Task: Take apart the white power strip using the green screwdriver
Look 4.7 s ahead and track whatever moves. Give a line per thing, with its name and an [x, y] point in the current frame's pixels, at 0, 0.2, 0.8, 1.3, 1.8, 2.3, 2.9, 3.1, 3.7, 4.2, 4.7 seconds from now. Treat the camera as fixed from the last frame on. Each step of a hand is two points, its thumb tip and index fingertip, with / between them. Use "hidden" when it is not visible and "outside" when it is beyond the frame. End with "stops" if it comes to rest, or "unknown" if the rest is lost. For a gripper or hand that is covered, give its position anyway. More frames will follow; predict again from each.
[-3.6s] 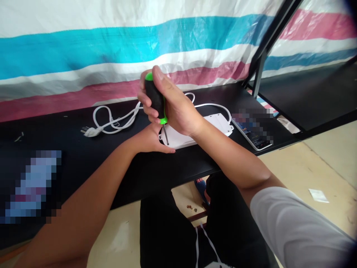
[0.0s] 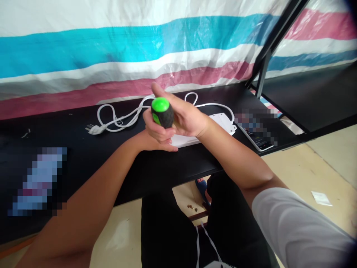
green and black screwdriver: [165, 119] [171, 104] [171, 106] [182, 100] [211, 92] [223, 122] [213, 136] [213, 136] [213, 136] [213, 133] [243, 112]
white power strip: hidden [200, 130] [200, 130] [197, 129] [186, 126] [177, 120] [181, 114] [180, 115] [179, 113] [178, 116] [178, 122]
right hand: [158, 68]/[166, 131] [176, 55]/[163, 99] [182, 44]/[161, 96] [211, 33]/[180, 88] [221, 63]/[213, 72] [222, 109]/[225, 107] [213, 114]/[211, 108] [210, 115]/[209, 109] [208, 116]/[207, 109] [211, 122]/[215, 110] [245, 102]/[240, 92]

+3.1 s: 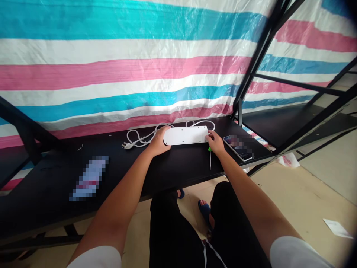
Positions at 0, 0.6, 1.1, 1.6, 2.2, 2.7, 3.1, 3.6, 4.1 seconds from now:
green and black screwdriver: [210, 151] [210, 151] [210, 148] [225, 132] [202, 113] [202, 115] [201, 116] [202, 116] [204, 115]
white power strip: [186, 136] [185, 135] [185, 136] [185, 140] [186, 144] stops
left hand: [169, 145]/[171, 127] [169, 145]/[170, 126] [170, 147]/[170, 128] [170, 149]/[170, 132] [170, 152]/[171, 136] stops
right hand: [207, 136]/[206, 132] [205, 137]/[204, 132] [208, 141]/[210, 133] [226, 126]/[222, 121] [204, 96]/[201, 108] [206, 98]/[199, 111] [210, 97]/[198, 110] [207, 98]/[202, 108] [212, 96]/[204, 106]

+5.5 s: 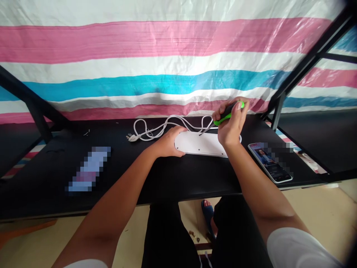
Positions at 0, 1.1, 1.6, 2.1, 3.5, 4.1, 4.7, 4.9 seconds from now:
green and black screwdriver: [222, 118] [211, 117] [212, 118] [216, 121] [218, 122] [214, 121] [222, 121] [242, 117]
right hand: [237, 100]/[231, 106] [226, 103]/[211, 108] [218, 108]/[216, 111] [226, 113]/[216, 116] [232, 107]/[223, 114] [223, 105]/[218, 114] [234, 102]/[228, 112] [267, 89]/[254, 106]

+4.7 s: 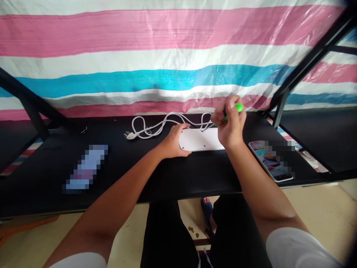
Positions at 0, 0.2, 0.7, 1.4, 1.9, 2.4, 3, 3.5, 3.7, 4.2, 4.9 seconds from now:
green and black screwdriver: [222, 119] [244, 114] [247, 111] [247, 113] [247, 114] [235, 111] [235, 110] [251, 109] [242, 112] [237, 112] [237, 110]
left hand: [188, 152]/[190, 126] [187, 152]/[190, 126] [185, 152]/[185, 125] [183, 151]/[184, 124] [181, 152]/[184, 130] [181, 153]/[182, 134] [181, 151]/[182, 133] stops
right hand: [236, 99]/[229, 109] [271, 85]/[257, 103] [267, 86]/[257, 102] [262, 87]/[256, 103] [264, 85]/[258, 101] [250, 85]/[239, 100] [257, 85]/[237, 93] [293, 82]/[257, 93] [276, 84]/[250, 98] [258, 87]/[241, 98] [265, 86]/[242, 97]

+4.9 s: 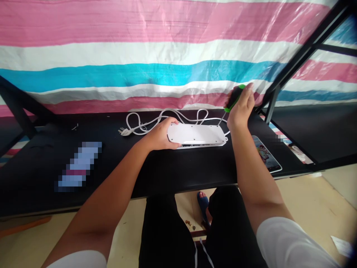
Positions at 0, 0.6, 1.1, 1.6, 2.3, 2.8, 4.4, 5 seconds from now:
green and black screwdriver: [230, 106] [231, 106] [232, 106] [243, 104] [256, 120] [245, 118] [246, 128] [246, 126]
right hand: [256, 81]/[235, 93] [251, 83]/[238, 89] [250, 83]/[236, 94] [286, 79]/[250, 98] [304, 100]/[261, 113] [273, 97]/[249, 107] [234, 125]/[250, 123] [233, 124]/[255, 127]

